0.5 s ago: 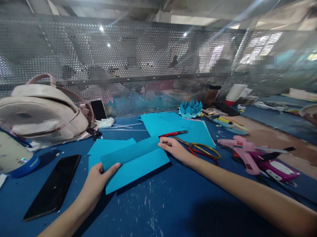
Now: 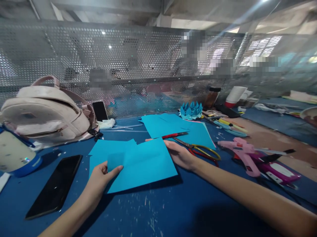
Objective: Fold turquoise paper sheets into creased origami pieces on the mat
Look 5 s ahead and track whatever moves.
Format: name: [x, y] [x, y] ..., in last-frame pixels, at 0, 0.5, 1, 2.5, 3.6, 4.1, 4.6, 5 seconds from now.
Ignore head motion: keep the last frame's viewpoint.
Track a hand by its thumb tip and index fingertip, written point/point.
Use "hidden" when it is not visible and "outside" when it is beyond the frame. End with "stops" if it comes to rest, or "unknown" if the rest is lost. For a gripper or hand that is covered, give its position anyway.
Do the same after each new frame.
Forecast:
turquoise paper sheet: [141, 165] [153, 203] [140, 208] [136, 175] [138, 176] [139, 178] [142, 183] [143, 179]
left hand: [126, 164]/[114, 171] [137, 178]/[139, 177] [131, 176]/[131, 177] [134, 175]/[135, 165] [134, 174]/[128, 192] [133, 173]/[136, 185] [137, 178]/[139, 197] [136, 175]/[144, 177]
right hand: [163, 143]/[152, 148] [158, 183]/[159, 189] [162, 207]/[156, 231] [150, 173]/[141, 168] [148, 171]/[153, 176] [149, 171]/[156, 175] [151, 167]/[166, 186] [154, 158]/[164, 176]

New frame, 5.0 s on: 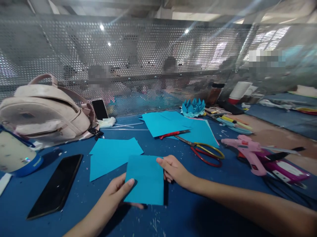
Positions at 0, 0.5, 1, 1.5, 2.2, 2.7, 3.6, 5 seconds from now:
turquoise paper sheet: [145, 180] [145, 172] [146, 176] [148, 181] [146, 185] [149, 191] [170, 213] [159, 213]
left hand: [138, 176]/[146, 177] [127, 168]/[138, 166] [133, 173]/[136, 171] [121, 160]/[121, 158] [124, 166]/[107, 179] [131, 171]/[125, 178] [130, 183]/[139, 187] [129, 192]/[139, 192]
right hand: [157, 158]/[167, 176] [158, 153]/[165, 174] [163, 150]/[151, 158] [156, 157]/[153, 151] [152, 175]/[149, 166] [151, 176]/[160, 172] [165, 192]/[142, 189] [160, 208]/[148, 209]

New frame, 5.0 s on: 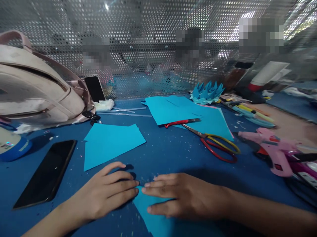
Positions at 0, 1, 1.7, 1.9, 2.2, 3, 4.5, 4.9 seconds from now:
turquoise paper sheet: [166, 223] [168, 217] [158, 207] [160, 208] [158, 211] [158, 213] [158, 211] [172, 221]
left hand: [128, 194]/[140, 191] [126, 187]/[135, 181] unknown
right hand: [166, 213]/[151, 212] [169, 199]/[148, 203] [164, 202]/[145, 194] [163, 207]/[145, 194] [161, 210]/[142, 191] [165, 213]/[145, 196] [167, 216]/[146, 195] [177, 204]/[150, 178]

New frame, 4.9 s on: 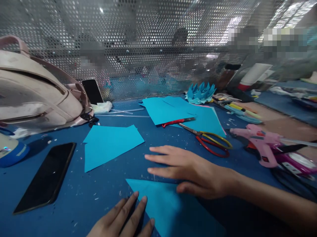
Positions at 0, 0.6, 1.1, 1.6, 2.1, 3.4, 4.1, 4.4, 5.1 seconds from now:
turquoise paper sheet: [171, 209] [173, 213] [173, 215] [174, 213] [172, 214] [176, 218] [183, 227] [188, 230] [178, 216]
right hand: [174, 194]/[150, 173] [190, 203]/[172, 185] [181, 203]/[162, 186] [153, 195]/[136, 181] [136, 192]/[122, 179] [182, 193]/[178, 186] [177, 202]/[176, 187] [181, 214]/[175, 192] [173, 184]/[174, 179]

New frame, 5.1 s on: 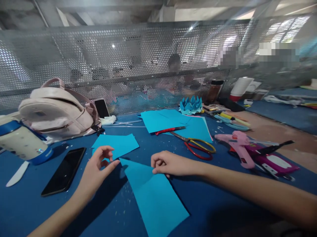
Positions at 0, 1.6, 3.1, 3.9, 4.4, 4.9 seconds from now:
turquoise paper sheet: [154, 194] [148, 178] [156, 187] [147, 172] [147, 173] [145, 170]
left hand: [119, 159]/[116, 152] [134, 164]/[132, 145] [134, 160]/[130, 172] [125, 163]/[122, 167] [131, 175]/[139, 171] [148, 202]/[153, 182]
right hand: [153, 173]/[155, 171] [149, 155]/[164, 164] [148, 166]/[160, 171] [158, 163]/[155, 158] [163, 174]/[147, 166] [154, 173]/[145, 166]

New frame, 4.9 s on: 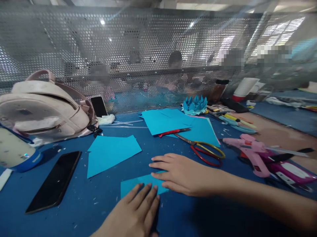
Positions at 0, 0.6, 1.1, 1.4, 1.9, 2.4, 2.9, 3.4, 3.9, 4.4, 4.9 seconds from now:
turquoise paper sheet: [151, 182] [146, 186] [128, 189] [146, 182] [154, 181] [163, 186] [160, 187] [186, 218] [171, 228] [162, 221] [156, 212]
left hand: [157, 224]/[161, 197] [156, 212]/[162, 196] [154, 205]/[159, 194] [155, 209]/[161, 196] [160, 222]/[163, 196] [144, 200]/[154, 187] [134, 164]/[131, 157] [152, 179]/[144, 166] [151, 178]/[153, 158] [145, 173]/[147, 159] [147, 172]/[144, 153]
right hand: [164, 188]/[152, 178] [138, 187]/[127, 180] [133, 188]/[123, 179] [160, 182]/[150, 171] [187, 171]/[177, 166] [174, 187]/[176, 178] [177, 200]/[195, 203] [161, 177]/[152, 185] [149, 193]/[144, 185] [147, 190]/[142, 163] [148, 185]/[144, 154]

